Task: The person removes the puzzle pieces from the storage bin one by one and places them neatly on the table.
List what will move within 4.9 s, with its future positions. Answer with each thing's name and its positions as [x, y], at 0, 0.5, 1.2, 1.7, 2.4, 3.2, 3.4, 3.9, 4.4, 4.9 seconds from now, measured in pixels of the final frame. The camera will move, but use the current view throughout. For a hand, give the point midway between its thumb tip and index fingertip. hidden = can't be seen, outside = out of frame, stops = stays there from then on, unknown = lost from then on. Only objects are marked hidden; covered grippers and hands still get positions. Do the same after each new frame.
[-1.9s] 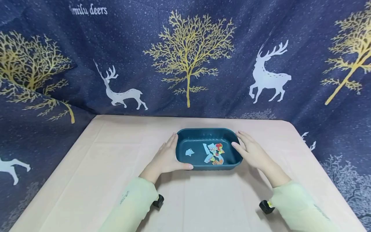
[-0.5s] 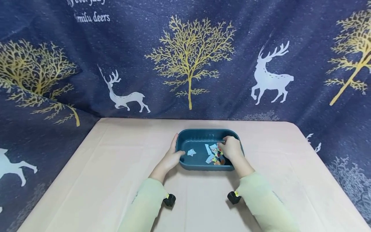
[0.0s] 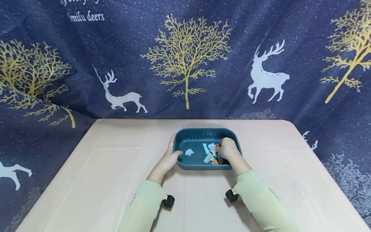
red and yellow puzzle piece: [218, 148] [215, 149] [213, 149] [213, 143] [220, 141] [238, 140] [242, 140] [248, 140] [252, 144] [251, 146]
right hand: [217, 150] [213, 151] [213, 145] [215, 140] [224, 138] [242, 137] [245, 138] [252, 139] [256, 141] [255, 145]

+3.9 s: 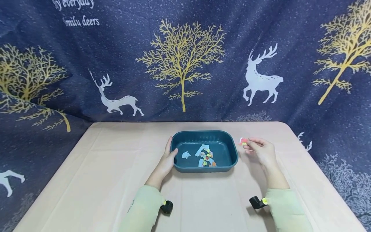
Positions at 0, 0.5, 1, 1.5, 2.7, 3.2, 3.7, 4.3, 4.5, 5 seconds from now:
red and yellow puzzle piece: [244, 142] [248, 145] [247, 148] stops
right hand: [247, 141] [251, 143] [251, 146] [252, 147] [255, 143] [249, 138] [241, 135] [223, 135] [218, 136] [207, 138]

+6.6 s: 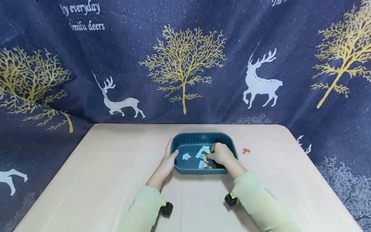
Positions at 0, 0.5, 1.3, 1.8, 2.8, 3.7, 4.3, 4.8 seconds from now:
light blue and yellow puzzle piece: [208, 151] [206, 149] [209, 140] [216, 138] [230, 140] [240, 139] [251, 142] [256, 144]
right hand: [209, 155] [209, 153] [213, 142] [221, 138] [237, 135] [249, 136] [260, 138] [266, 140]

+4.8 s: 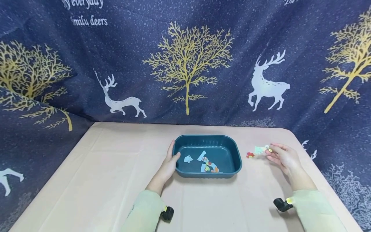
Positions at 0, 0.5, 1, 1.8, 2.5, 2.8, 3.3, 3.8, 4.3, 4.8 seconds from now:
right hand: [271, 145] [271, 148] [270, 149] [274, 147] [266, 142] [260, 141] [252, 141] [242, 140] [229, 142] [213, 148]

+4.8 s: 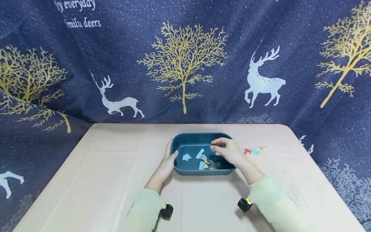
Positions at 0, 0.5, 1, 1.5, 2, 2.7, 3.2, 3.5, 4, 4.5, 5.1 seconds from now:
orange puzzle piece: [214, 167] [214, 167] [214, 167] hidden hidden [213, 159] [220, 152] [228, 148] [241, 145] [252, 145] [265, 142]
right hand: [211, 146] [207, 152] [211, 162] [212, 167] [211, 166] [213, 155] [222, 150] [232, 147] [247, 146] [257, 146] [271, 144]

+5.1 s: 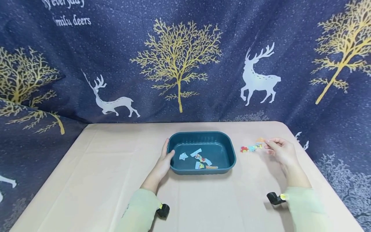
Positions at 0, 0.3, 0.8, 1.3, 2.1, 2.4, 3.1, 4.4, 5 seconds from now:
orange puzzle piece: [261, 140] [266, 141] [269, 145] stops
right hand: [267, 141] [271, 142] [274, 142] [272, 144] [275, 144] [275, 143] [266, 140] [240, 136] [222, 138]

